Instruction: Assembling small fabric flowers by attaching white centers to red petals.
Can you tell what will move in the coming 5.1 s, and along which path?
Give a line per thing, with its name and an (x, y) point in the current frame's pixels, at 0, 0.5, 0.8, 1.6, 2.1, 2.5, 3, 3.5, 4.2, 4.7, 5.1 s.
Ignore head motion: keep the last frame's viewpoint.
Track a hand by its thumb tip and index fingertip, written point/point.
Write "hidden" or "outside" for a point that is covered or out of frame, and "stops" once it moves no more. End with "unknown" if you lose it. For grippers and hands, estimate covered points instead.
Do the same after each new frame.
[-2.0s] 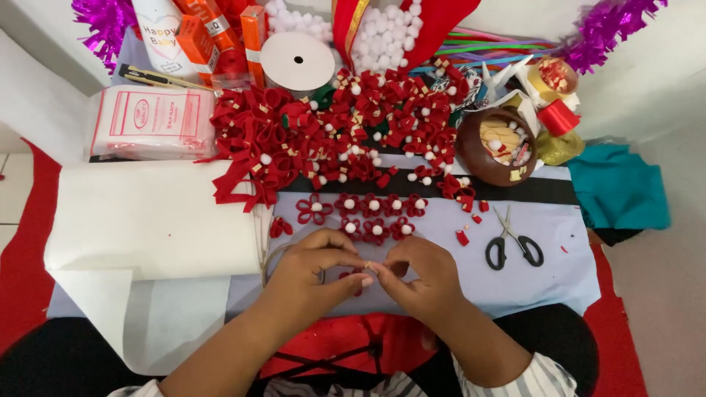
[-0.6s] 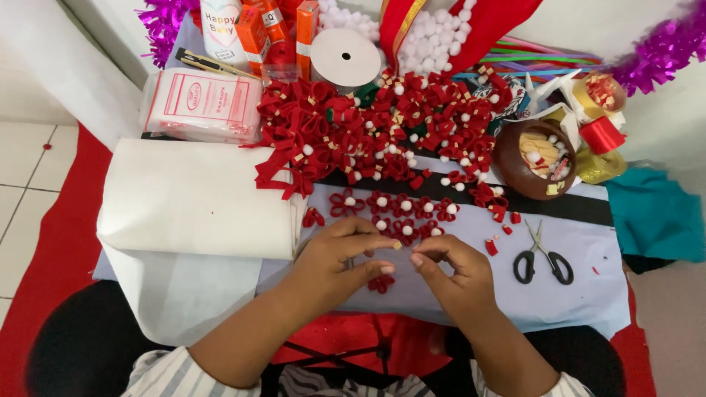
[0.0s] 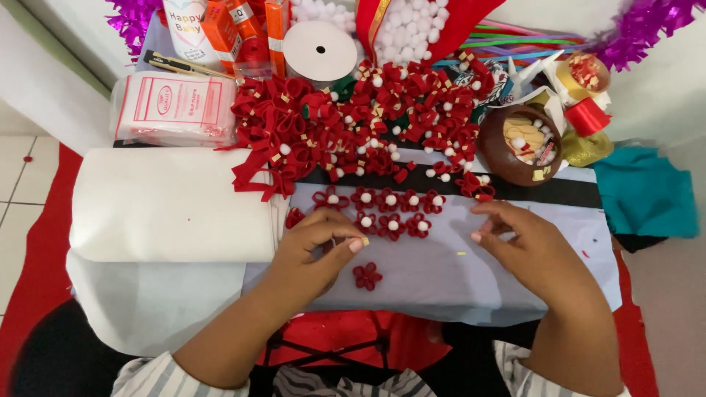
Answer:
white pom-pom: (430, 173) (430, 173) (430, 173) (430, 173) (440, 160) (448, 150) (490, 165) (415, 217) (388, 250) stops
left hand: (356, 247)/(361, 244) (353, 243)/(359, 241) (355, 240)/(361, 238) (355, 238)/(359, 240) (354, 233)/(360, 241) (354, 239)/(359, 244) (357, 238)/(366, 243) (362, 243)/(375, 239) (368, 258)/(382, 254) (372, 261)/(378, 251) (371, 264)/(380, 254)
right hand: (478, 239)/(473, 216) (532, 213)/(531, 206) (544, 154)/(546, 149) (537, 131)/(542, 128) (426, 172)/(420, 168) (449, 162)/(439, 141) (493, 166)/(505, 148) (418, 221)/(435, 195) (386, 263)/(396, 246) (388, 264)/(400, 243) (392, 264)/(406, 226)

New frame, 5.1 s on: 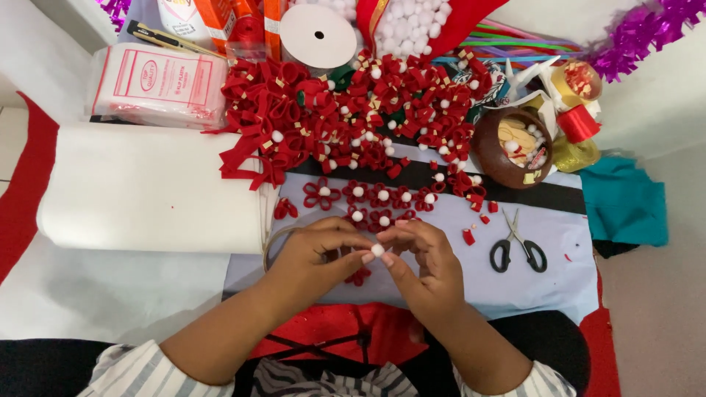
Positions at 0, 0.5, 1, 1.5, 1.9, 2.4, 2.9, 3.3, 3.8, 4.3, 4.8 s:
white pom-pom: (377, 250) (374, 253) (379, 261) (378, 243) (379, 243) (377, 246) (377, 249) (387, 244) (395, 250) (386, 250) (386, 256)
left hand: (364, 260)/(373, 250) (370, 267)/(370, 259) (370, 273)/(370, 265) (363, 254)/(373, 244) (360, 257)/(372, 245) (355, 257)/(370, 250) (363, 253)/(363, 251) (360, 250)/(358, 249) (378, 256)/(377, 246) (377, 259)/(376, 240) (379, 251)/(377, 247)
right hand: (385, 261)/(401, 223) (381, 265)/(395, 230) (384, 274)/(397, 233) (377, 258)/(389, 242) (381, 251)/(387, 239) (374, 252)/(383, 239) (373, 250)/(380, 245) (377, 244)/(385, 241) (383, 252)/(387, 236) (392, 247)/(390, 236) (379, 253)/(380, 248)

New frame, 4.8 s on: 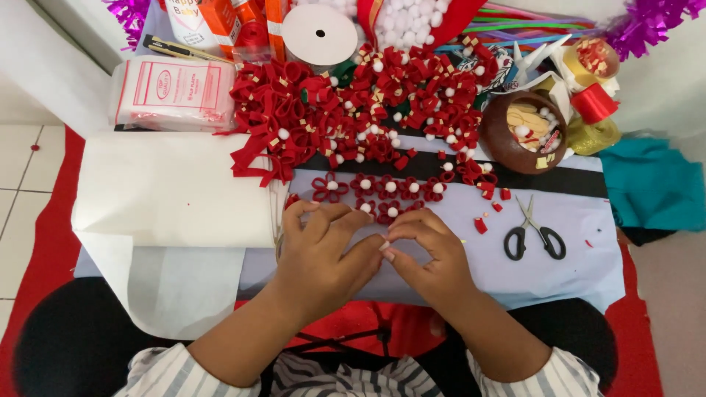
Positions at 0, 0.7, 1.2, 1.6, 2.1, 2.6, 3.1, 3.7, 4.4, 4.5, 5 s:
left hand: (382, 242)/(381, 239) (379, 246)/(369, 236) (376, 250)/(360, 241) (374, 242)/(356, 244) (376, 246)/(362, 248) (374, 252)/(370, 245) (369, 251)/(378, 247) (372, 252)/(380, 252) (369, 248)/(379, 245) stops

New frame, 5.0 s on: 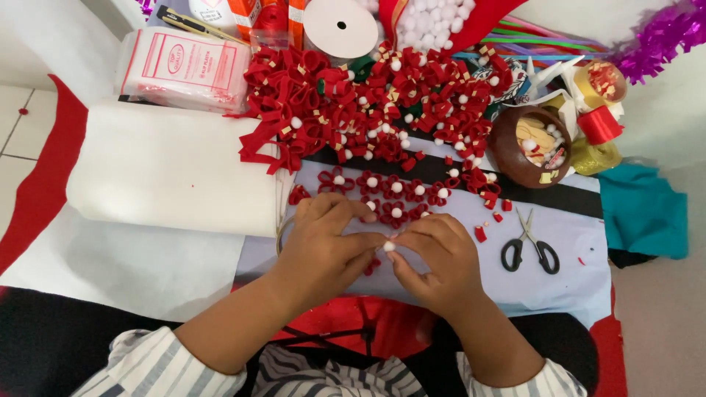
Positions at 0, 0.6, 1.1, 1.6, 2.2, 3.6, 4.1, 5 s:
left hand: (375, 240)/(386, 240) (367, 244)/(386, 226) (382, 255)/(392, 232) (378, 252)/(394, 223) (385, 247)/(410, 243) (356, 258)/(359, 243) (356, 257)/(361, 242) (358, 254)/(367, 240)
right hand: (389, 248)/(393, 238) (391, 249)/(396, 241) (392, 247)/(399, 239) (400, 255)/(404, 228) (393, 251)/(388, 251) (394, 244)/(393, 246) (395, 243)/(393, 243) (397, 251)/(394, 251)

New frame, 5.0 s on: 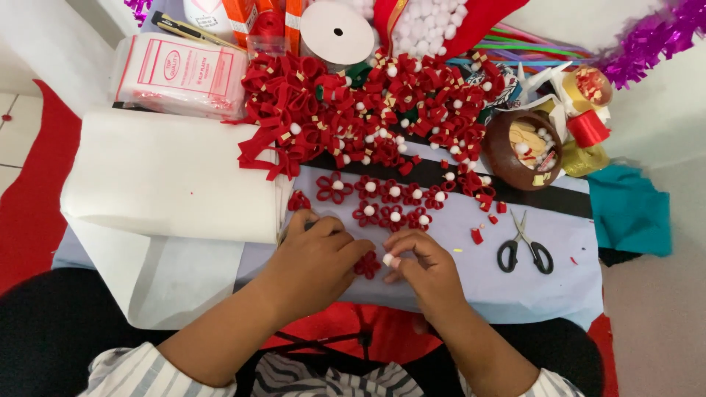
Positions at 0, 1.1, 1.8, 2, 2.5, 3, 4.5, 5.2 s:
white pom-pom: (388, 259) (389, 262) (390, 262) (391, 263) (376, 263) (374, 264) (393, 253) (393, 252)
right hand: (394, 259)/(392, 258) (395, 267)/(390, 261) (396, 266)/(390, 260) (397, 265)/(391, 259) (383, 270)/(382, 257) (379, 273)/(381, 258) (396, 258)/(397, 253) (398, 259)/(397, 252)

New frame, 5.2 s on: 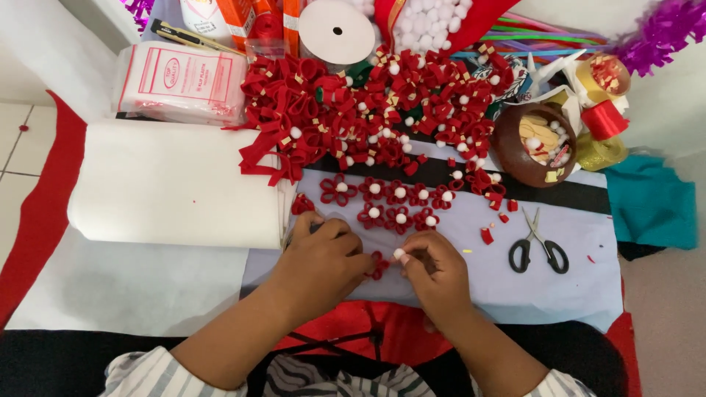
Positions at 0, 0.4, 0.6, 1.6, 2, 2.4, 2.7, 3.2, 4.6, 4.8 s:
white pom-pom: (399, 254) (404, 257) (400, 277) (405, 270) (408, 266) (406, 265) (403, 266) (403, 266) (376, 264) (375, 266)
left hand: (362, 269)/(365, 263) (357, 269)/(366, 261) (351, 258)/(367, 252) (349, 263)/(369, 248) (357, 269)/(369, 252) (359, 270)/(370, 250) (356, 265)/(369, 251) (361, 269)/(373, 259) (363, 269)/(365, 252) (362, 267)/(364, 252)
right hand: (404, 260)/(403, 253) (412, 264)/(408, 255) (406, 278)/(402, 274) (412, 272)/(405, 267) (416, 269)/(408, 263) (414, 268)/(407, 262) (412, 269)/(406, 264) (410, 269)/(405, 263) (377, 264)/(384, 260) (378, 267)/(383, 260)

